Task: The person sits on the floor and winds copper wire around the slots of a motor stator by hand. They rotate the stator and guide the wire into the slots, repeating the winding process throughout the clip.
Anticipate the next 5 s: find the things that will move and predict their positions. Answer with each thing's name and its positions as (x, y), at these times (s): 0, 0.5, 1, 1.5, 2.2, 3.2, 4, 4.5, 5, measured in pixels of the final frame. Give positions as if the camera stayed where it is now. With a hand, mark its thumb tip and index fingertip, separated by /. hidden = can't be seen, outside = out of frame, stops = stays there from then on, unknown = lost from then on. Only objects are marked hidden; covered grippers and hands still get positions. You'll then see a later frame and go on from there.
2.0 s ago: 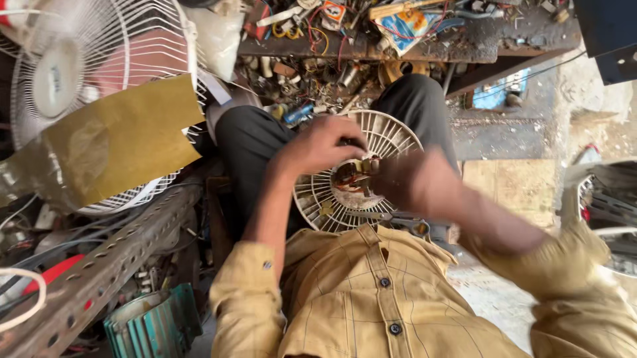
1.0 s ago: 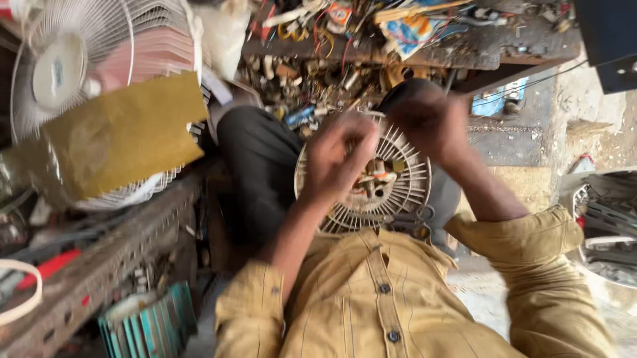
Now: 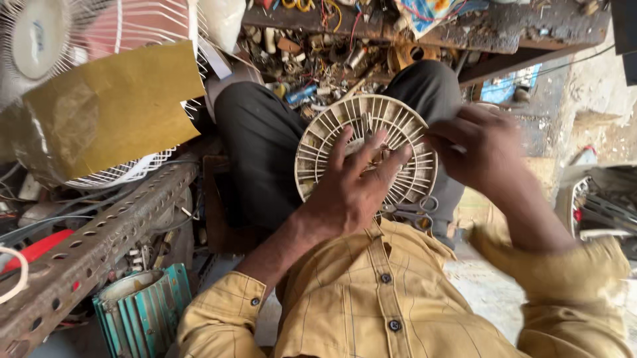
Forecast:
thin copper wire: (422, 137) (406, 185) (372, 168) (390, 97) (379, 160) (392, 109) (395, 105) (393, 100) (396, 123)
left hand: (388, 177)/(382, 173) (370, 128)/(370, 122) (379, 148)/(382, 142) (392, 119)/(380, 107) (379, 145)/(382, 139) (377, 140)/(378, 139) (388, 132)/(378, 128) (375, 114)/(374, 113) (383, 169)/(381, 167)
right hand: (419, 142)/(421, 143) (412, 194)/(405, 181) (389, 166)/(384, 171) (399, 107)/(396, 99) (417, 168)/(409, 166) (406, 113)/(414, 106) (402, 121)/(409, 118) (406, 95)/(409, 97) (404, 133)/(411, 128)

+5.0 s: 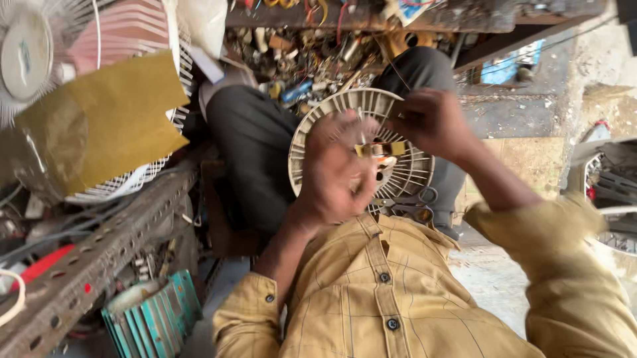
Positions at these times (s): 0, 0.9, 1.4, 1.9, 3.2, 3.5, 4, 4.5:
thin copper wire: (390, 119) (364, 160) (380, 93) (378, 106) (389, 92) (399, 188) (372, 156) (386, 89)
motor stator on round white grille: (366, 157) (353, 160) (362, 160) (366, 157) (370, 157) (364, 154) (358, 160) (363, 160)
left hand: (377, 167)/(375, 166) (372, 145)/(372, 137) (387, 121)/(370, 117) (357, 134)/(362, 124) (379, 106)/(378, 101) (362, 144)/(356, 115) (375, 140)/(375, 132) (387, 120)/(368, 110)
right hand: (398, 128)/(406, 123) (389, 163)/(390, 162) (384, 108)/(383, 104) (392, 110)/(396, 105) (402, 97)/(404, 91) (415, 201)/(414, 198) (393, 167)/(386, 171) (399, 88)/(396, 87)

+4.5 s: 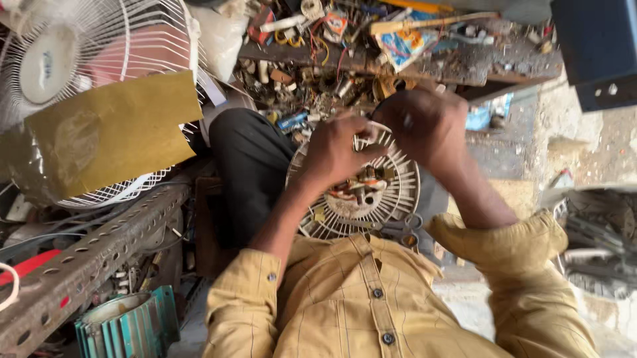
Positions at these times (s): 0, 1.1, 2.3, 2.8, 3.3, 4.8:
thin copper wire: (380, 125) (379, 144) (367, 153) (361, 160) (367, 110) (380, 114)
motor stator on round white grille: (356, 187) (363, 180) (354, 172) (359, 177) (355, 169) (359, 178)
left hand: (380, 152)/(363, 142) (357, 188)/(357, 179) (349, 165)/(348, 157) (354, 174)/(355, 164) (366, 132)/(349, 132) (384, 139)/(372, 134)
right hand: (391, 125)/(389, 124) (382, 145)/(385, 139) (373, 156)/(366, 126) (370, 166)/(354, 158) (368, 113)/(371, 106) (389, 119)/(385, 119)

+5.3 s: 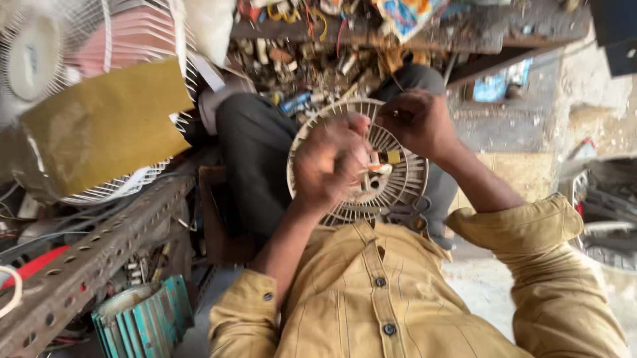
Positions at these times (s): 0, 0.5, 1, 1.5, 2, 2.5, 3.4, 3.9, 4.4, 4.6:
thin copper wire: (378, 119) (406, 147) (387, 199) (363, 150) (372, 105) (388, 129) (381, 107) (376, 117) (377, 115) (379, 107)
left hand: (364, 146)/(364, 139) (361, 181)/(371, 170) (364, 156)/(364, 135) (371, 145)/(365, 137) (355, 120)/(356, 114) (364, 179)/(357, 176) (377, 130)/(361, 122) (366, 168)/(364, 156) (378, 152)/(379, 144) (380, 151)/(378, 132)
right hand: (390, 116)/(396, 111) (403, 152)/(405, 149) (399, 206)/(388, 200) (372, 161)/(380, 160) (380, 110)/(381, 104) (393, 137)/(392, 131) (389, 125)/(389, 121) (379, 125)/(382, 119) (360, 103)/(361, 96) (366, 101)/(361, 87)

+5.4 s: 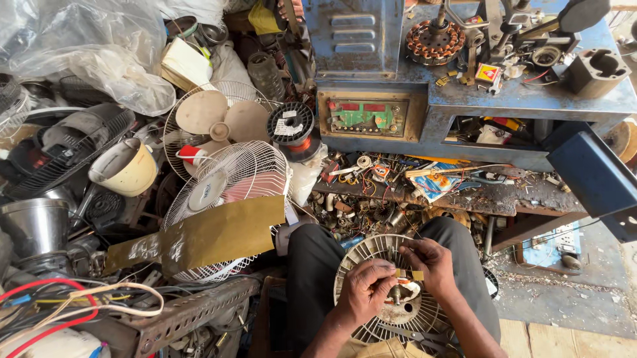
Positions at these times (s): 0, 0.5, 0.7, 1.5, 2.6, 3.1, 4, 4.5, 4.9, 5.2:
thin copper wire: (402, 253) (402, 253) (402, 251) (413, 300) (438, 298) (406, 301) (441, 284) (424, 329) (418, 243) (449, 297)
left hand: (397, 281)/(393, 273) (399, 280)/(396, 268) (399, 281)/(396, 270) (389, 277)/(400, 279) (403, 309)/(407, 304) (410, 274)/(403, 269) (401, 301)/(396, 303) (403, 271)/(407, 262) (415, 256)/(404, 256) (408, 302)/(408, 291)
right hand: (399, 246)/(399, 241) (399, 246)/(399, 240) (400, 246)/(400, 242) (426, 319)/(419, 311) (444, 313)/(436, 306) (412, 312)/(412, 315) (436, 284)/(438, 282) (435, 328)/(433, 329) (432, 249)/(431, 250) (437, 299)/(434, 295)

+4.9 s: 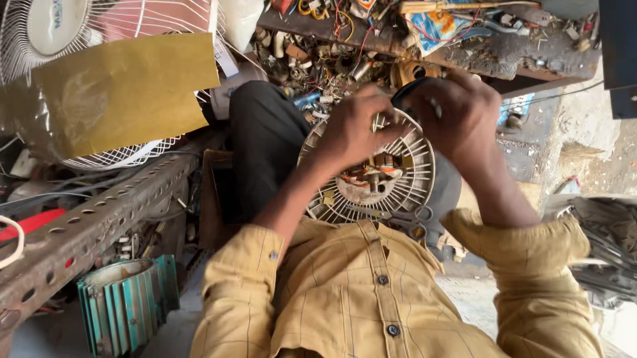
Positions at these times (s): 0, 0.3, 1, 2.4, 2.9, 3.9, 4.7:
thin copper wire: (404, 109) (431, 176) (414, 148) (404, 138) (412, 198) (402, 108) (386, 204)
left hand: (401, 128)/(387, 127) (387, 183)/(389, 172) (380, 186)/(382, 166) (384, 187)/(382, 182) (382, 163)/(378, 136) (393, 131)/(388, 131) (378, 152)/(376, 145)
right hand: (415, 117)/(414, 118) (417, 177)/(414, 174) (410, 154)/(417, 152) (400, 143)/(403, 137) (409, 207)/(416, 193) (407, 114)/(405, 118) (390, 210)/(385, 207)

